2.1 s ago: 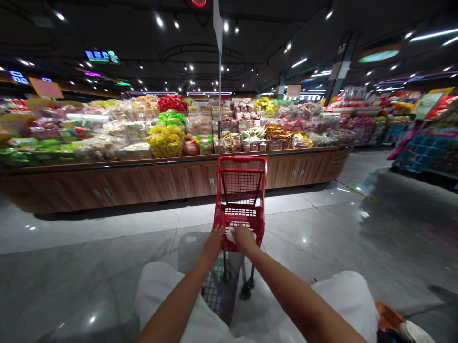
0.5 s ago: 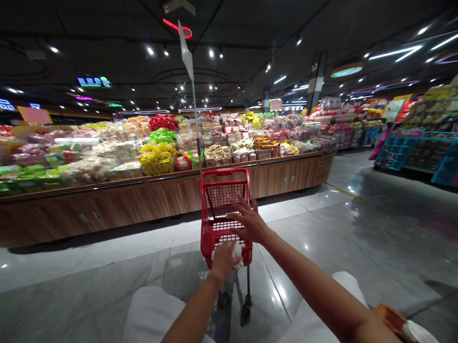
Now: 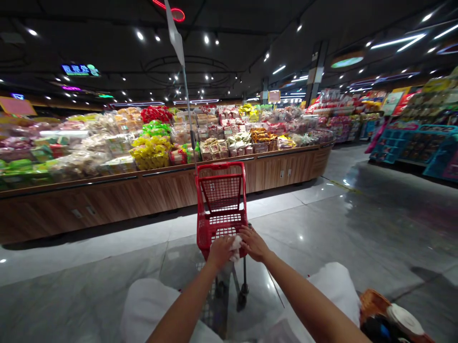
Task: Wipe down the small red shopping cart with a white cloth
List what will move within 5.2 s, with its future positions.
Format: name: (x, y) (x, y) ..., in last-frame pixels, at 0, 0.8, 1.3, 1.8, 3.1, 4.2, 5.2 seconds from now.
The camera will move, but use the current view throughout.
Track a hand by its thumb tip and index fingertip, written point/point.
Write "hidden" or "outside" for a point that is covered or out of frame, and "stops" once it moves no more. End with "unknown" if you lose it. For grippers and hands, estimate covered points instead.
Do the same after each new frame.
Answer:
small red shopping cart: (223, 213) (223, 214) (228, 215) (231, 216) (223, 220) (216, 221) (220, 222)
white cloth: (235, 247) (215, 248) (216, 244) (227, 239) (207, 224) (231, 234) (188, 218)
left hand: (228, 251)/(232, 239) (213, 253)/(222, 245) (208, 252)/(219, 248) (238, 255)/(240, 246) (224, 235)/(222, 227) (233, 235)/(239, 230) (184, 228)/(196, 223)
right hand: (240, 242)/(236, 235) (239, 252)/(235, 244) (251, 252)/(244, 237) (241, 257)/(236, 250) (246, 245)/(244, 245) (247, 233)/(249, 236) (255, 225)/(257, 230)

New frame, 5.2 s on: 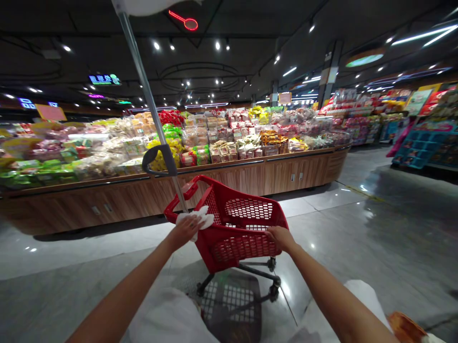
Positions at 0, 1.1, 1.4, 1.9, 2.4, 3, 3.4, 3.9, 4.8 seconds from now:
small red shopping cart: (229, 225) (255, 217) (258, 215) (262, 211) (261, 211) (256, 207) (249, 210) (241, 212) (240, 213)
white cloth: (198, 220) (219, 204) (233, 202) (255, 204) (254, 199) (242, 195) (236, 200) (215, 200) (231, 202)
left hand: (193, 229)/(205, 225) (214, 207)/(219, 201) (227, 204)/(228, 202) (255, 207)/(257, 204) (253, 200)/(253, 199) (242, 197)/(242, 196) (244, 204)/(244, 202) (225, 206)/(226, 203) (241, 201)/(239, 201)
right hand: (265, 231)/(267, 236) (248, 212)/(239, 221) (270, 208)/(263, 219) (257, 219)/(260, 207) (258, 212)/(262, 218) (257, 210)/(259, 213) (254, 208)/(257, 212) (250, 208)/(253, 211) (248, 210)/(252, 213)

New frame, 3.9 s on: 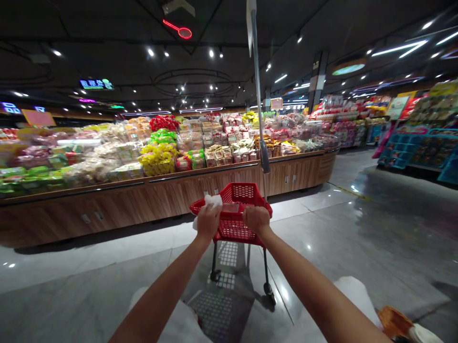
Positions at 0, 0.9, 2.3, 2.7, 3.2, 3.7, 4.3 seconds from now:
small red shopping cart: (236, 215) (235, 216) (233, 219) (230, 223) (227, 222) stops
white cloth: (211, 204) (226, 205) (235, 222) (256, 217) (235, 226) (256, 219) (235, 225)
left hand: (221, 209)/(221, 207) (236, 204)/(234, 205) (233, 218)/(233, 223) (255, 217)/(258, 219) (239, 225)/(240, 217) (259, 223)/(262, 212) (245, 225)/(248, 218)
right hand: (245, 211)/(248, 214) (243, 212)/(247, 216) (257, 223)/(257, 234) (273, 214)/(273, 225) (262, 213)/(266, 218) (266, 209)/(268, 215) (266, 209)/(268, 216)

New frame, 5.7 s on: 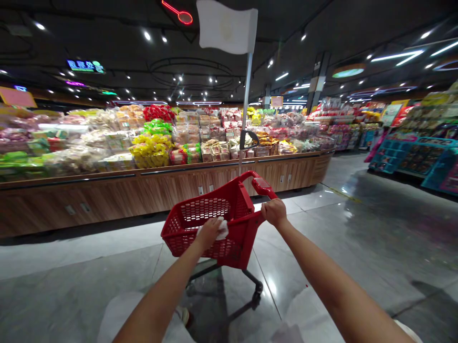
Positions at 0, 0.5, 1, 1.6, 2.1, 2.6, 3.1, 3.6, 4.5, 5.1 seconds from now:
small red shopping cart: (216, 223) (217, 224) (212, 224) (214, 224) (219, 228) (223, 223) (232, 220) (237, 222) (243, 215) (243, 214)
white cloth: (220, 229) (210, 232) (238, 225) (218, 231) (187, 246) (206, 243) (207, 250) (207, 263) (230, 251) (234, 252)
left hand: (221, 228)/(226, 220) (213, 231)/(216, 224) (240, 223)/(243, 215) (234, 222)/(235, 219) (194, 243)/(196, 235) (207, 241)/(213, 233) (210, 250)/(212, 242) (205, 260)/(211, 255) (228, 252)/(232, 245) (235, 252)/(237, 246)
right hand: (263, 204)/(265, 211) (264, 205)/(266, 213) (260, 207)/(262, 214) (239, 217)/(240, 220) (244, 217)/(247, 221) (251, 213)/(254, 217) (224, 236)/(223, 237) (234, 239)/(236, 247) (239, 252)/(239, 253) (244, 251)/(244, 252)

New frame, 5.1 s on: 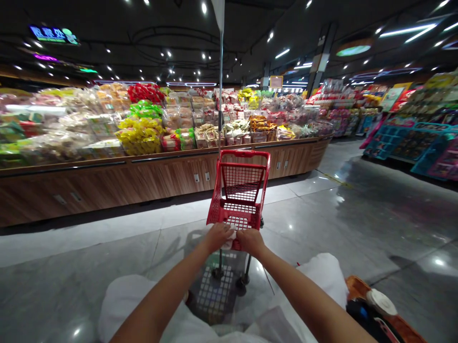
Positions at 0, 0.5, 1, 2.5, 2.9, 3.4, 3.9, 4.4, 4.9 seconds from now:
small red shopping cart: (238, 201) (238, 203) (234, 209) (213, 210) (212, 211) (210, 209) (210, 209) (212, 210) (212, 206)
white cloth: (229, 237) (229, 239) (216, 237) (207, 223) (176, 208) (211, 222) (193, 217) (180, 209) (212, 212)
left hand: (230, 237)/(232, 231) (230, 244)/(232, 236) (216, 239)/(223, 238) (235, 226)/(231, 223) (185, 216)/(191, 208) (231, 232)/(236, 221) (209, 223)/(211, 215) (190, 212)/(199, 208) (215, 216)/(222, 211)

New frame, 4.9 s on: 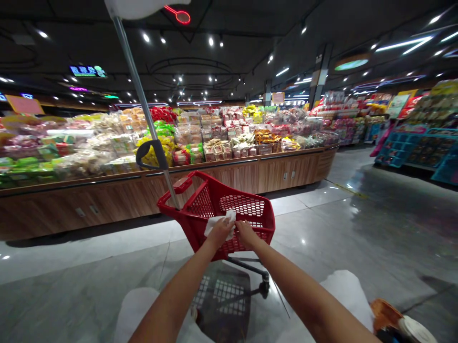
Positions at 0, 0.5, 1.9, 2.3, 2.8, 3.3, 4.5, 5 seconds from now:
small red shopping cart: (222, 217) (227, 222) (253, 214) (247, 211) (242, 208) (238, 208) (236, 209) (233, 210)
white cloth: (222, 223) (170, 219) (210, 194) (247, 204) (239, 196) (220, 193) hidden (228, 195)
left hand: (225, 227)/(231, 222) (171, 231)/(179, 229) (208, 197)/(212, 192) (249, 215)/(251, 206) (243, 199)/(243, 198) (228, 198)/(225, 197) unknown
right hand: (242, 231)/(235, 225) (252, 234)/(242, 225) (250, 210)/(252, 220) (259, 204)/(260, 197) (249, 206)/(253, 210) (248, 205)/(250, 210) stops

